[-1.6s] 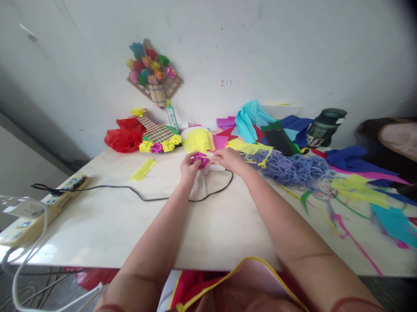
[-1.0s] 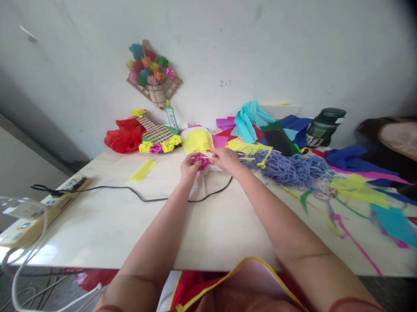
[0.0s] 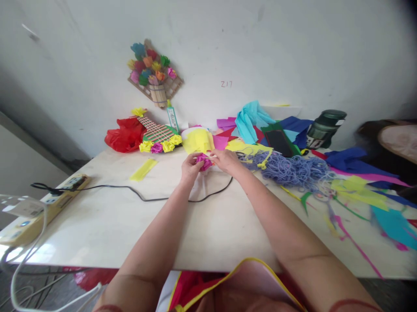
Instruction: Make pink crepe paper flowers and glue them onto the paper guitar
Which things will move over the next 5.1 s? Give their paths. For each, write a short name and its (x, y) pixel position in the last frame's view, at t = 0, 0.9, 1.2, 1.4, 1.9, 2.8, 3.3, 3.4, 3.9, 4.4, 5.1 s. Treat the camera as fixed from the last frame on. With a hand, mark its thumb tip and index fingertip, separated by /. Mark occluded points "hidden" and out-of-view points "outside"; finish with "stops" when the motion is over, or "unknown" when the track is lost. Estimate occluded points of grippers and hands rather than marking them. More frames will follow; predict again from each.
left hand: (206, 161)/(202, 155) (206, 160)/(202, 157) (205, 160)/(201, 157) (204, 160)/(200, 156) (203, 159)/(199, 153) (202, 159)/(198, 152) (204, 160)/(201, 154) (204, 160)/(202, 154) (202, 160)/(200, 154) (202, 160)/(199, 154) (197, 157)/(193, 153)
right hand: (210, 158)/(210, 156) (210, 161)/(203, 159) (209, 161)/(202, 159) (209, 160)/(201, 157) (208, 160)/(201, 155) (204, 159)/(200, 158) (208, 159)/(203, 158) (209, 159)/(203, 158) (209, 160)/(208, 159) (208, 159)/(208, 159) (217, 154)/(216, 155)

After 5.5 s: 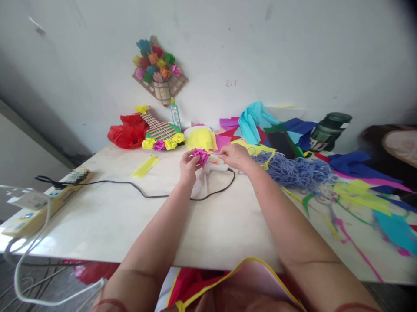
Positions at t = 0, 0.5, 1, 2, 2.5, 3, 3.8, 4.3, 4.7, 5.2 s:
left hand: (201, 155)/(196, 151) (201, 155)/(197, 152) (203, 156)/(199, 152) (204, 157)/(200, 152) (204, 157)/(200, 153) (205, 157)/(200, 153) (209, 158)/(204, 152) stops
right hand: (220, 155)/(220, 157) (220, 155)/(220, 158) (217, 156)/(216, 158) (213, 156)/(208, 151) (215, 157)/(204, 149) (214, 157)/(205, 152) (211, 156)/(210, 155) (213, 158)/(211, 159) (213, 156)/(212, 157) (212, 155)/(211, 152)

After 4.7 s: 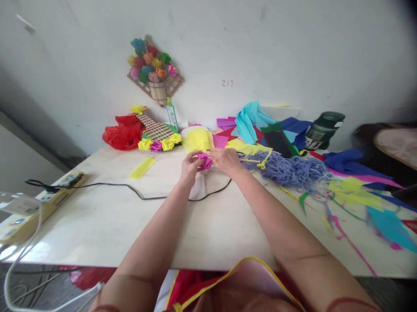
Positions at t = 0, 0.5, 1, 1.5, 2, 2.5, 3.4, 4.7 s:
pink crepe paper flower: (205, 160) (205, 159) (202, 158) (198, 157) (203, 157) (210, 163) (199, 158) (190, 159)
thin wooden stick: hidden (207, 153) (205, 153) (206, 154) (217, 148) (217, 149) (213, 144) (212, 152)
left hand: (205, 159)/(201, 153) (206, 159)/(201, 152) (202, 158)/(198, 152) (198, 157)/(193, 149) (203, 158)/(190, 149) (208, 162)/(204, 152) (200, 156)/(192, 149) (189, 158)/(185, 152)
right hand: (210, 156)/(209, 157) (209, 155)/(208, 152) (210, 156)/(206, 155) (212, 156)/(209, 154) (210, 155)/(210, 157) (215, 158)/(217, 161) (216, 147)/(215, 153) (214, 153)/(220, 160)

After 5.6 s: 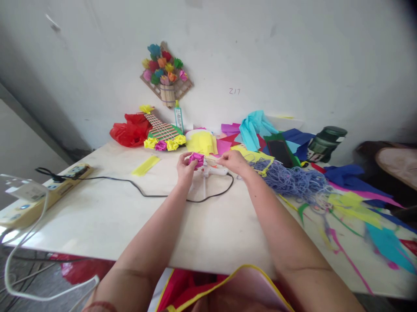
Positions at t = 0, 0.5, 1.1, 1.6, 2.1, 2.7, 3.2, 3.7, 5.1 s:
left hand: (198, 159)/(192, 155) (200, 159)/(193, 156) (201, 159)/(194, 155) (201, 160)/(195, 156) (203, 160)/(196, 156) (207, 161)/(202, 158) (205, 161)/(199, 156) (199, 158)/(192, 154) (206, 164)/(203, 153)

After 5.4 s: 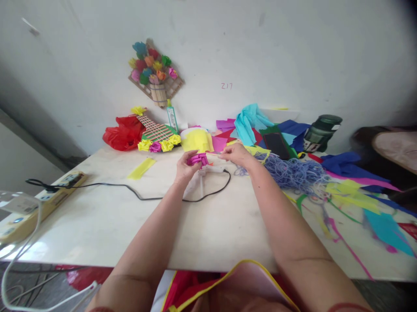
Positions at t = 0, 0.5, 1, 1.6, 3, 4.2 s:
pink crepe paper flower: (199, 159) (199, 161) (200, 161) (203, 163) (204, 166) (199, 160)
thin wooden stick: (214, 153) (213, 155) (213, 154) (210, 158) (212, 158) (203, 154)
left hand: (202, 163)/(197, 152) (202, 164)/(199, 153) (203, 165)/(200, 155) (204, 166)/(203, 156) (207, 169)/(207, 158) (202, 163)/(195, 152)
right hand: (219, 157)/(223, 159) (219, 158)/(222, 160) (219, 158)/(222, 161) (216, 159)/(216, 162) (215, 160)/(215, 160) (210, 156)/(204, 154)

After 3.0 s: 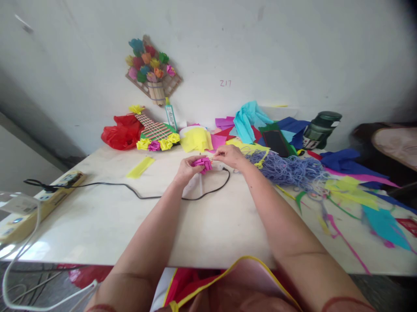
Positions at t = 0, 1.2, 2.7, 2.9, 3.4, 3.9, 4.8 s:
pink crepe paper flower: (203, 165) (198, 158) (195, 156) (195, 156) (194, 156) (195, 156) (197, 158)
thin wooden stick: (211, 156) (202, 152) (203, 151) (203, 150) (203, 151) stops
left hand: (206, 167)/(206, 156) (200, 161)/(194, 150) (197, 158)/(193, 153) (197, 158)/(193, 153) (197, 158)/(192, 151) (197, 160)/(192, 149) (199, 163)/(194, 149)
right hand: (214, 158)/(214, 158) (209, 154)/(203, 152) (206, 154)/(202, 151) stops

